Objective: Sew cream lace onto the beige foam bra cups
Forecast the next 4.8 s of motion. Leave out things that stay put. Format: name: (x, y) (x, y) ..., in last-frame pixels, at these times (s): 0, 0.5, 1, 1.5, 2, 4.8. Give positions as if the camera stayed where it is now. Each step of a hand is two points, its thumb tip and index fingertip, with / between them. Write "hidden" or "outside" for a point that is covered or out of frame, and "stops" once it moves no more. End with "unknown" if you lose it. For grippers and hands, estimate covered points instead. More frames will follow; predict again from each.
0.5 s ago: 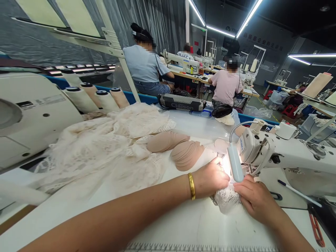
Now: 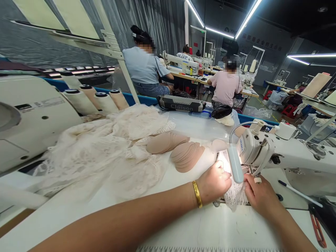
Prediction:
beige foam bra cup with cream lace: (234, 192) (234, 188) (232, 188) (232, 187) (233, 186) (223, 176)
right hand: (248, 182)/(242, 181) (249, 182)/(241, 179) (243, 186)/(234, 186) (245, 186)/(234, 182) (246, 184)/(234, 174) (243, 187)/(240, 192)

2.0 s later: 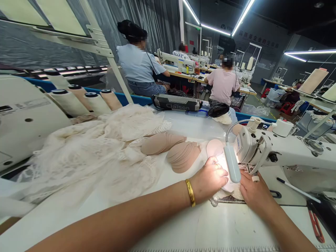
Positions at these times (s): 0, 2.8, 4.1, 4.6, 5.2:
beige foam bra cup with cream lace: (231, 185) (221, 175) hidden hidden hidden
black thread snips: (275, 195) (275, 195) (275, 195) (275, 195) (245, 209)
right hand: (244, 182)/(233, 173) (242, 185)/(239, 191) outside (249, 234)/(240, 228) (252, 209)/(247, 200)

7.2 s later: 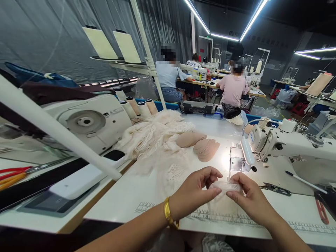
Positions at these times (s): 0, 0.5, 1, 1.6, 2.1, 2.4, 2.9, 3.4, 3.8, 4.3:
cream lace piece: (224, 196) (218, 193) (220, 191) (221, 199) (230, 173) (224, 195) (228, 161) (234, 174) (236, 173) (238, 174)
beige foam bra cup: hidden hidden hidden (218, 194) (231, 170) (222, 196) (228, 159) (234, 172) (236, 172) (237, 173)
left hand: (222, 190)/(220, 183) (216, 163)/(211, 164) unknown
right hand: (226, 190)/(228, 187) (232, 176)/(234, 186) (231, 171)/(232, 180) (228, 181)/(231, 187) (243, 176)/(231, 173) (239, 184)/(238, 190) (245, 173)/(233, 171) (244, 175)/(235, 177) (249, 179)/(239, 181) (248, 179)/(239, 180)

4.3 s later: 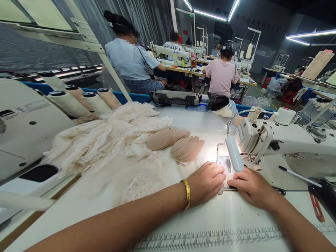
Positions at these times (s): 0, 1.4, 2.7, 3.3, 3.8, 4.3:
cream lace piece: (227, 178) (228, 166) (221, 198) (223, 199) (223, 214) (228, 207)
beige foam bra cup: (227, 176) (228, 163) (225, 199) (226, 201) (229, 186) (231, 178)
right hand: (239, 183)/(228, 186) (241, 173)/(236, 176) (242, 211)/(245, 191) (238, 214)/(245, 188) (240, 174)/(234, 181) (246, 174)/(235, 177)

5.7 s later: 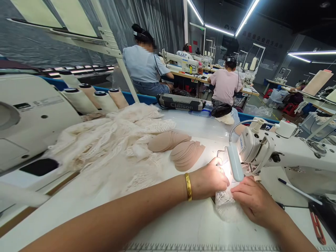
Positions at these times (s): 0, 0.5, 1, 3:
cream lace piece: (228, 202) (235, 192) (235, 188) (233, 187)
left hand: (220, 182)/(215, 191) (227, 181)/(226, 190) (227, 186)/(225, 187) (227, 178)/(224, 183)
right hand: (241, 197)/(233, 203) (250, 186)/(242, 187) (250, 182)/(240, 178) (243, 183)/(233, 176)

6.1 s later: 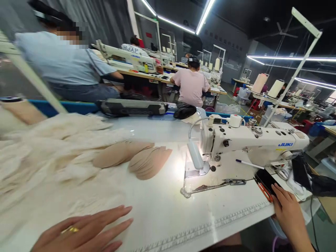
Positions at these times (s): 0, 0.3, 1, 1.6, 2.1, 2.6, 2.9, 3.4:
cream lace piece: (87, 204) (87, 242) (121, 239) (164, 220) (177, 203) (195, 191) (192, 194) (194, 194)
black smartphone: (268, 181) (266, 181) (260, 181) stops

